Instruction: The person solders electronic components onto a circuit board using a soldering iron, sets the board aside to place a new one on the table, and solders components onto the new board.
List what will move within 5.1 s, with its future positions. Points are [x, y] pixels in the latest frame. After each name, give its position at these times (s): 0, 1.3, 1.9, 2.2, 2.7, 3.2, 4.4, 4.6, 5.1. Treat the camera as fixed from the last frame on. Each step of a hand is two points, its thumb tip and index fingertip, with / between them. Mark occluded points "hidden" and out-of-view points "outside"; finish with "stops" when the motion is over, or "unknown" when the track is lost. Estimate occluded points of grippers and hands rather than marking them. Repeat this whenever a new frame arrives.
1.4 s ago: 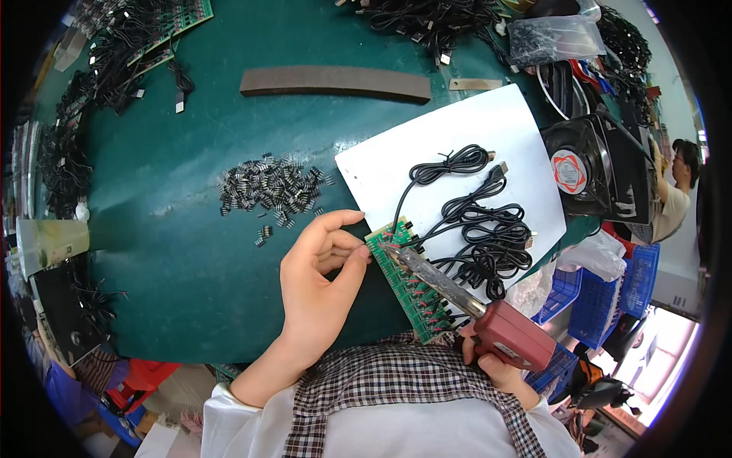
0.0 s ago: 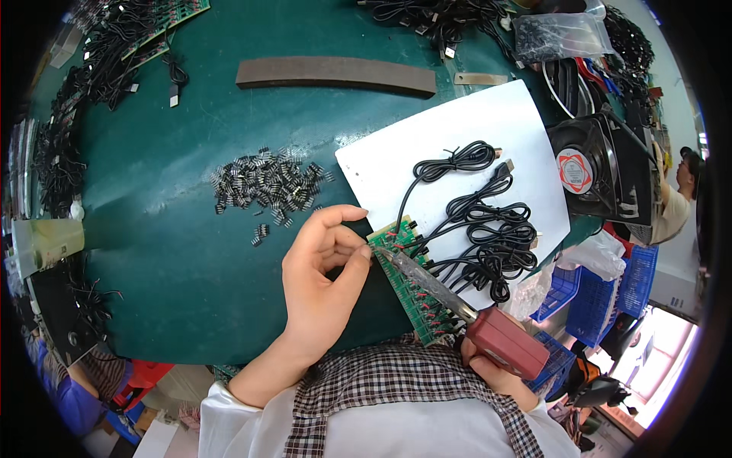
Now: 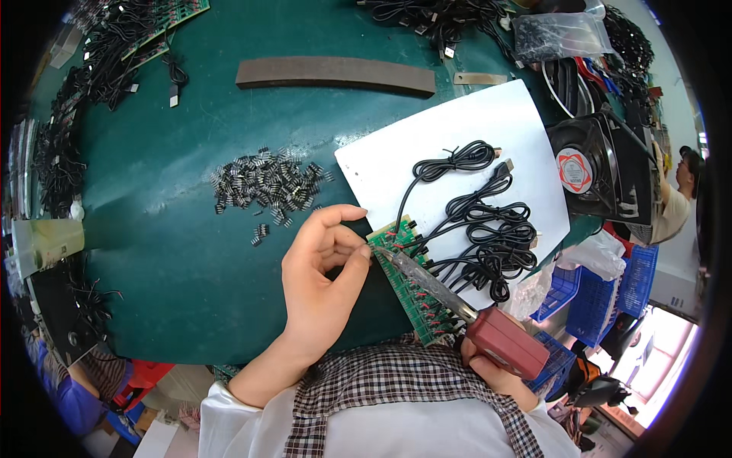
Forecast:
red soldering gun: [487, 327] [481, 325] [485, 315] [503, 320] [502, 326] [493, 323] [486, 326] stops
small black pin component: hidden [288, 228] [286, 237] [368, 274] [376, 263] [379, 256] stops
right hand: [457, 366]/[474, 321] [455, 361]/[474, 313] [459, 356]/[473, 312] [470, 363]/[476, 318] [483, 370]/[480, 324] [459, 362]/[468, 326] [459, 363]/[465, 329] [459, 362]/[463, 333] [462, 367]/[470, 322]

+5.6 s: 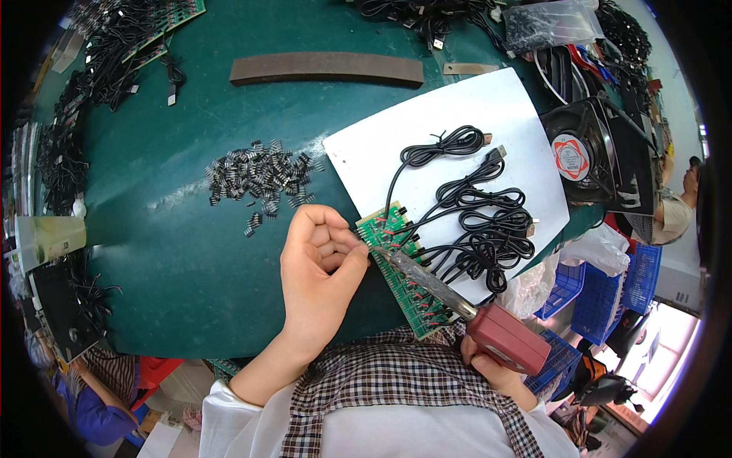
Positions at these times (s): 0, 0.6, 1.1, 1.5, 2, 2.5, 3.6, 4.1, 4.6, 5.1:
red soldering gun: [486, 323] [484, 320] [501, 319] [500, 320] [496, 324] [489, 323] [490, 332] [494, 331] [500, 327] [502, 328]
small black pin component: hidden hidden [308, 227] [357, 275] [374, 260] [375, 258] [374, 257] [374, 257] hidden hidden
small black pin component: [249, 231] [249, 231] [249, 231] [249, 231] [249, 231] [249, 231] [249, 231] [246, 233] [368, 276] [312, 249]
left hand: [358, 248]/[344, 225] [335, 245]/[322, 217] [306, 232]/[302, 223] [346, 273]/[351, 266] [367, 259]/[354, 239] [368, 258]/[355, 237] [339, 250]/[330, 221] [246, 239]/[239, 238] [359, 276]/[362, 264] [306, 256]/[302, 245]
right hand: [456, 360]/[465, 324] [457, 359]/[465, 317] [479, 364]/[473, 324] [480, 365]/[473, 321] [475, 367]/[475, 317] [466, 359]/[470, 321] [457, 366]/[474, 325] [457, 363]/[469, 330] [466, 364]/[472, 332] [481, 371]/[474, 331]

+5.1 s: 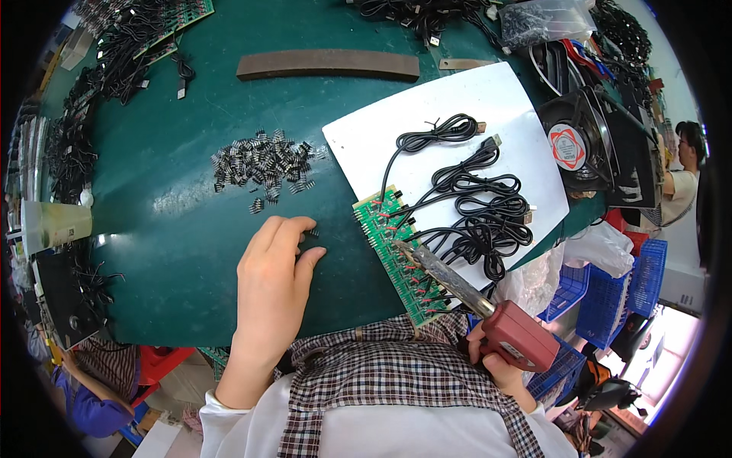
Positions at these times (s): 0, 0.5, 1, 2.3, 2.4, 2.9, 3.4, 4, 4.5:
red soldering gun: [502, 319] [503, 320] [500, 322] [488, 330] [489, 330] [488, 324] [493, 326] stops
small black pin component: [311, 235] [352, 263] [376, 258] [379, 255] stops
small black pin component: [257, 206] [257, 206] [257, 206] [257, 206] [257, 206] [257, 206] [257, 206] [248, 214] [243, 221]
left hand: [306, 243]/[302, 232] [342, 261]/[349, 250] [369, 260]/[367, 243] [371, 257]/[360, 248] [371, 257]/[360, 249] [372, 258]/[360, 251] [367, 258]/[356, 250] [251, 218]/[244, 209] [246, 230]/[245, 220]
right hand: [481, 363]/[474, 324] [484, 364]/[474, 325] [484, 364]/[478, 317] [464, 364]/[472, 327] [464, 365]/[470, 329] [465, 360]/[469, 327] [466, 362]/[467, 333] [472, 365]/[472, 326] [474, 367]/[471, 330]

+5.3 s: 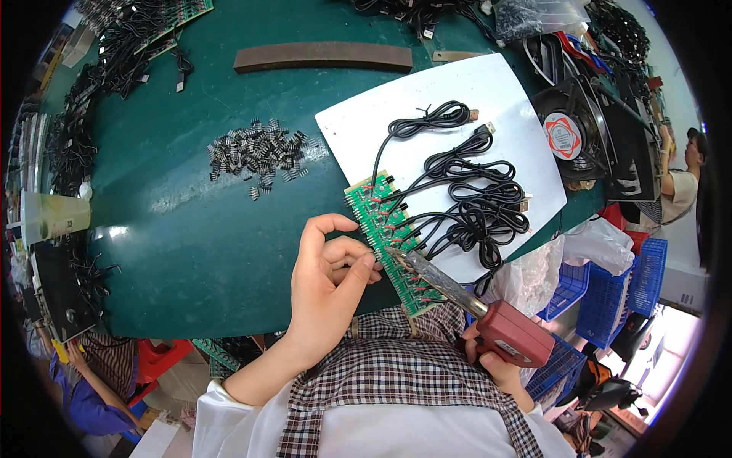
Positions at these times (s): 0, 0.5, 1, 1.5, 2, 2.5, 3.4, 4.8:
red soldering gun: [495, 319] [490, 320] [488, 324] [492, 328] [497, 326] [581, 328] [577, 314] [534, 325]
small black pin component: hidden hidden hidden hidden hidden hidden [256, 207] [283, 237]
left hand: [369, 257]/[350, 225] [368, 256]/[350, 226] [369, 256]/[348, 228] [369, 256]/[352, 229] [315, 238]/[298, 209] [243, 203]/[237, 199] [263, 213]/[257, 200] [280, 245]/[281, 229]
right hand: [480, 361]/[474, 318] [469, 359]/[472, 322] [463, 360]/[466, 327] [468, 364]/[468, 332] [468, 362]/[472, 330] [553, 357]/[548, 317] [547, 343]/[561, 312] [505, 370]/[502, 324]

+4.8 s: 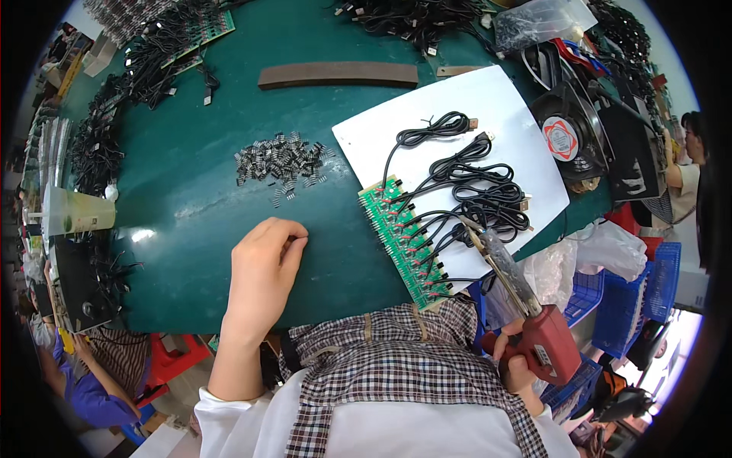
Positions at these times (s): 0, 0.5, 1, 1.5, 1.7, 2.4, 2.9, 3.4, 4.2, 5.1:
red soldering gun: [541, 322] [520, 330] [508, 329] [502, 326] [501, 326] [498, 332] [500, 334] [502, 334] [505, 332] [515, 337]
small black pin component: [304, 237] [391, 268] [395, 262] [396, 262] [396, 261] [396, 262] [395, 262] [397, 263] hidden hidden
left hand: [300, 245]/[302, 230] [386, 268]/[375, 248] [390, 264]/[377, 243] [389, 264]/[376, 240] [389, 263]/[377, 240] [389, 265]/[378, 239] [388, 264]/[379, 238] [348, 243]/[341, 212] [268, 223]/[259, 189] [376, 288]/[380, 277]
right hand: [513, 366]/[511, 323] [497, 371]/[494, 338] [479, 368]/[483, 337] [488, 363]/[482, 339] [474, 367]/[482, 324] [474, 367]/[486, 326] [475, 369]/[488, 330] [473, 369]/[487, 331] [476, 369]/[481, 344] [488, 373]/[489, 347]

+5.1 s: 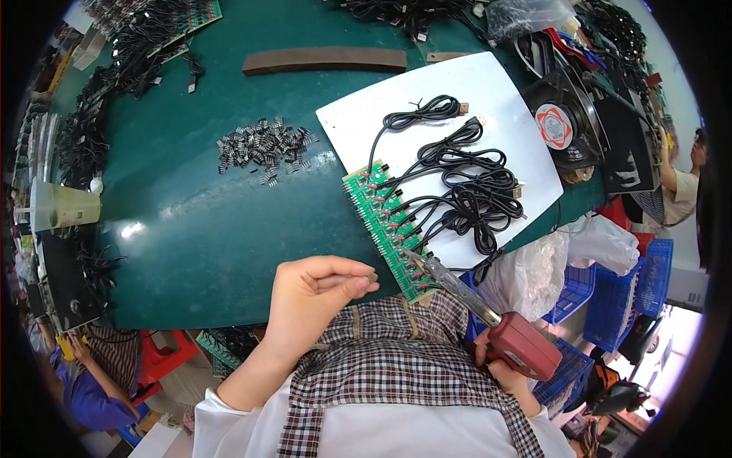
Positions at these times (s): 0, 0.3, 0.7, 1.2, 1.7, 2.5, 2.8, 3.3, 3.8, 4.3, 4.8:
red soldering gun: [508, 330] [505, 329] [497, 329] [490, 326] [489, 329] [490, 331] [496, 331] [502, 326] [505, 335] [502, 335] [496, 333]
small black pin component: [373, 278] [382, 267] [385, 263] [387, 262] [386, 261] [387, 261] [384, 261] hidden hidden hidden hidden
small black pin component: hidden hidden hidden hidden hidden hidden hidden [266, 181] [386, 285] [392, 278] [392, 271]
left hand: [362, 280]/[366, 268] [380, 271]/[372, 255] [380, 264]/[367, 252] [380, 264]/[365, 254] [381, 264]/[365, 256] [383, 263]/[367, 255] [340, 249]/[332, 229] [257, 186]/[250, 177] [373, 282]/[376, 272] [386, 278]/[383, 270] [386, 273]/[370, 265]
right hand: [480, 367]/[481, 340] [479, 369]/[479, 340] [476, 367]/[473, 336] [472, 365]/[473, 322] [469, 367]/[475, 325] [467, 368]/[478, 325] [469, 368]/[480, 331] [482, 366]/[477, 338] [479, 371]/[480, 344] [475, 373]/[479, 340] [475, 371]/[474, 335]

